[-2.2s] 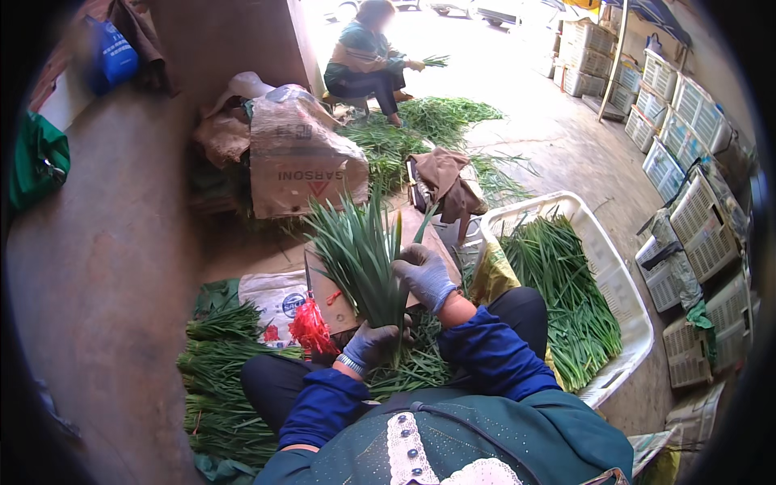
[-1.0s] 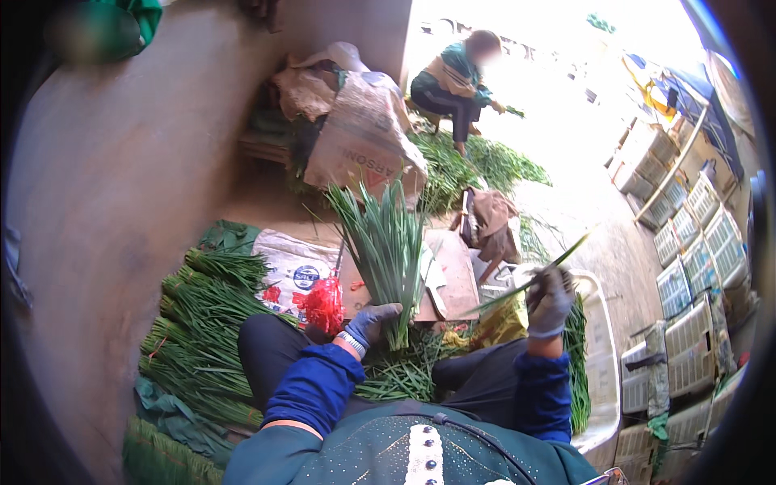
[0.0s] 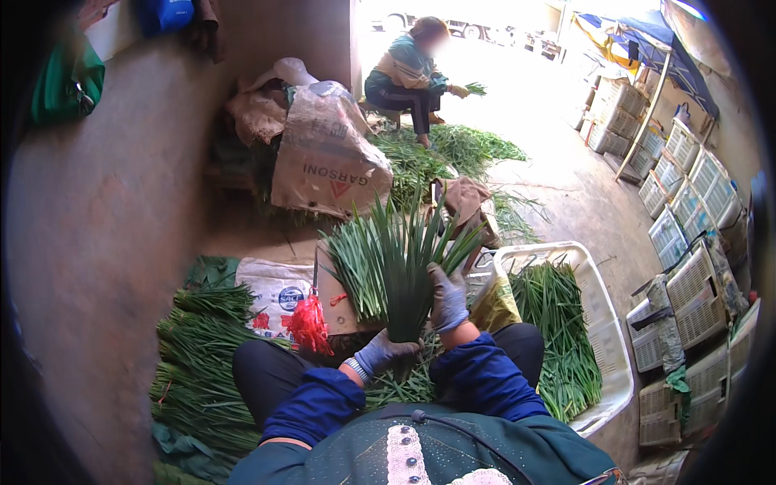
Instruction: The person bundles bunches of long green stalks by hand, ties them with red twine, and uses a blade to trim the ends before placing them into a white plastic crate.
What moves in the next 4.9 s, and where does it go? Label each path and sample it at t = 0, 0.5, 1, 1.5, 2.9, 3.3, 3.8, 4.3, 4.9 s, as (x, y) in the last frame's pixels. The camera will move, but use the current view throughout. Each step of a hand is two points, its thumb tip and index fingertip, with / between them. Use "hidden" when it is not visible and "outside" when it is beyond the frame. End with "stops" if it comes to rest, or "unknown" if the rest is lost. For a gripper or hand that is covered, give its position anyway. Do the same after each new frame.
bunch of long green stalks: (409, 279) (403, 275) (404, 277) (405, 280) (377, 273) (385, 267) (482, 251) (431, 238) (354, 264)
left hand: (418, 348)/(421, 342) (415, 346)/(417, 335) (411, 348)/(413, 342) (408, 350)/(409, 343) (391, 338)/(396, 329) (401, 326)/(402, 314) (452, 289)/(443, 255) (438, 259)/(437, 244) (392, 282)/(404, 272)
right hand: (433, 264)/(432, 252) (406, 293)/(413, 283) (409, 279)/(412, 276) (418, 279)/(417, 275) (505, 268)/(493, 259) (399, 343)/(414, 292) (450, 260)/(457, 247) (435, 256)/(448, 223) (417, 322)/(431, 275)

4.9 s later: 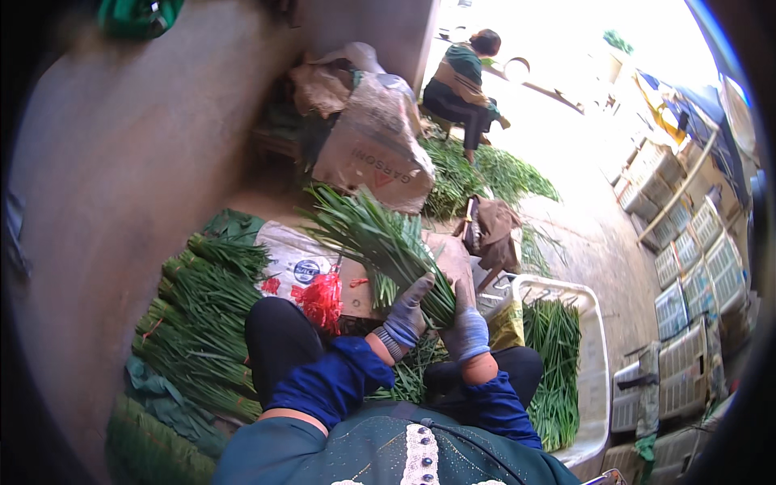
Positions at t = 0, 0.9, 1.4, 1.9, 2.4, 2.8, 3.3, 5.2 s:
bunch of long green stalks: (394, 252) (390, 284) (361, 284) (357, 278) (415, 219) (392, 261) (393, 256) (389, 254)
left hand: (427, 277)/(439, 272) (411, 301)/(421, 298) (364, 273)/(362, 262) (372, 280)/(371, 266) (356, 248)/(362, 250) (376, 276)/(375, 289) (403, 270)/(377, 288) (407, 288)/(365, 279)
right hand: (436, 322)/(462, 281) (426, 353)/(428, 339) (460, 340)/(455, 334) (400, 341)/(415, 290) (414, 264)/(418, 250) (395, 278)/(415, 271) (392, 299)/(400, 298) (437, 292)/(439, 289)

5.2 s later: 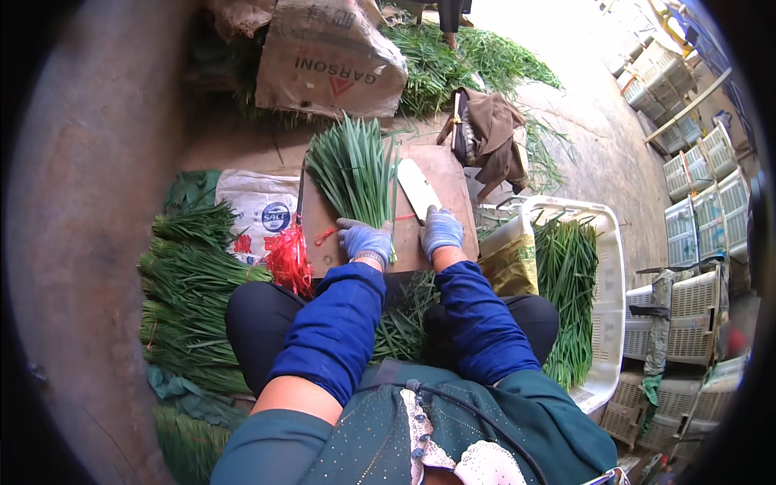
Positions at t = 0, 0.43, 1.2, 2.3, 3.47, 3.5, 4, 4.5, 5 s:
bunch of long green stalks: (359, 184) (363, 179) (360, 183) (357, 181) (381, 188) stops
piece of red twine: (326, 235) (326, 235) (404, 214) (372, 214) (339, 220) (340, 219) (350, 218) stops
left hand: (389, 225)/(335, 222) (385, 226)/(332, 219) (388, 227)/(335, 222) (387, 229)/(338, 221) (363, 236)/(356, 225) (358, 234)/(355, 225) (348, 220)/(343, 213) (346, 221)/(340, 207) (354, 216)/(340, 204)
right hand: (428, 221)/(430, 215) (396, 222)/(398, 220) (404, 217)/(402, 212) (383, 220)/(386, 216) (352, 220)/(357, 216) (353, 220)/(357, 216) (356, 219)/(357, 216) (356, 218)/(357, 216) (361, 219)/(363, 215)

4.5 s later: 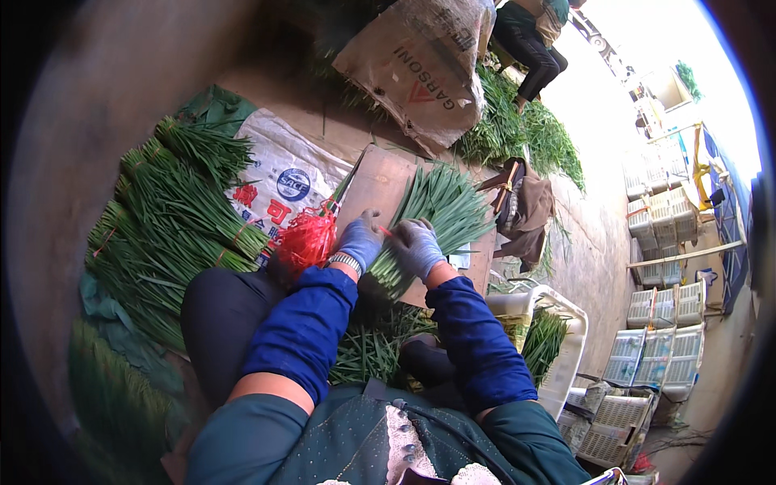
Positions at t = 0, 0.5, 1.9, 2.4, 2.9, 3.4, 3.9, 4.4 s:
left hand: (375, 230)/(374, 213) (381, 227)/(369, 208) (385, 230)/(384, 209) (372, 230)/(372, 213) (378, 231)/(370, 227) (376, 229)/(372, 223) (370, 226)/(367, 222) (376, 232)/(368, 231)

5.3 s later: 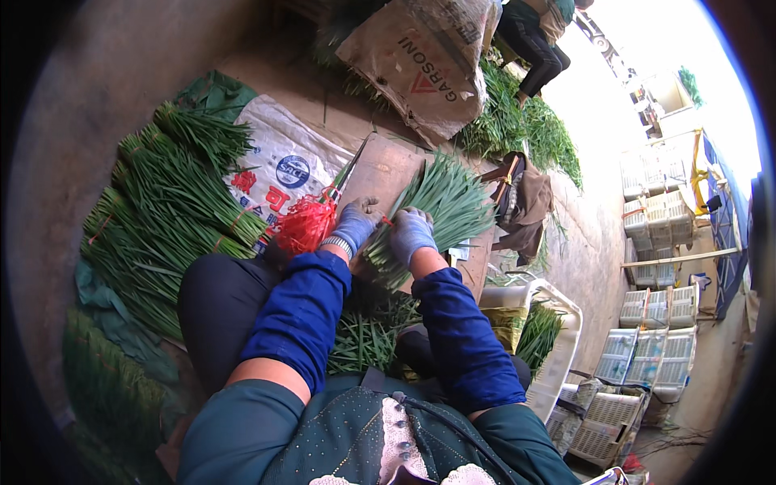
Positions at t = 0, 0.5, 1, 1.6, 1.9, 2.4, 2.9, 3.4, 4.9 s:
bunch of long green stalks: (433, 212) (431, 210) (431, 210) (435, 210) (441, 216) (448, 217) (442, 225) (438, 224) (432, 237)
piece of red twine: (386, 221) (385, 220) (388, 221) (401, 219) (408, 218) (420, 215) (418, 255) (418, 256) (392, 243)
left hand: (380, 215)/(376, 201) (381, 213)/(382, 200) (384, 224)/(388, 202) (388, 211)/(392, 193) (399, 213)/(407, 193) (418, 269)/(396, 211) (415, 267)/(390, 216) (419, 270)/(412, 243) (373, 268)/(375, 211)
right hand: (396, 226)/(397, 220) (394, 225)/(397, 219) (395, 225)/(397, 219) (394, 222)/(399, 213) (402, 236)/(397, 226) (419, 225)/(416, 222) (434, 264)/(429, 260) (427, 286)/(421, 253) (377, 281)/(374, 275)

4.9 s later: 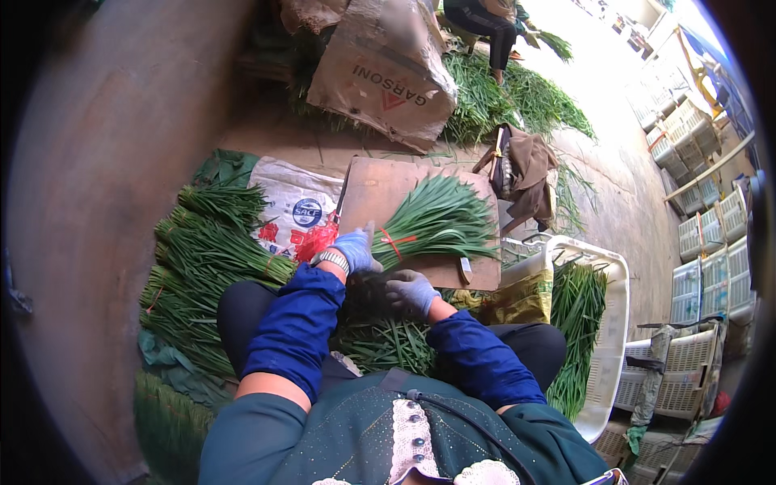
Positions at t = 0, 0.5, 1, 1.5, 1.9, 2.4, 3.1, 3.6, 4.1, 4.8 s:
bunch of long green stalks: (427, 227) (427, 217) (434, 218) (430, 222) (411, 211) (405, 233) (427, 278) (419, 265) (425, 281) (398, 289)
knife with broad blade: (464, 262) (464, 262) (462, 249) (460, 237) (458, 226) hidden hidden (467, 238) stops
piece of red twine: (392, 242) (400, 232) (431, 242) (421, 248) (408, 230) (384, 281) (395, 336) (386, 334) (382, 331) (389, 328)
left hand: (379, 269)/(370, 220) (400, 253)/(387, 219) (413, 232)/(399, 216) (398, 241)/(393, 220) (406, 247)/(388, 234) (377, 288)/(406, 290) (393, 351)/(403, 325) (393, 349)/(394, 318) (391, 345)/(388, 313) (377, 337)/(403, 336)
right hand: (390, 281)/(388, 276) (407, 230)/(404, 229) (417, 246)/(413, 248) (417, 252)/(414, 255) (446, 255)/(454, 236) (441, 289)/(425, 262) (451, 312)/(453, 288) (485, 302)/(483, 288) (463, 273)/(460, 265) (456, 329)/(444, 303)

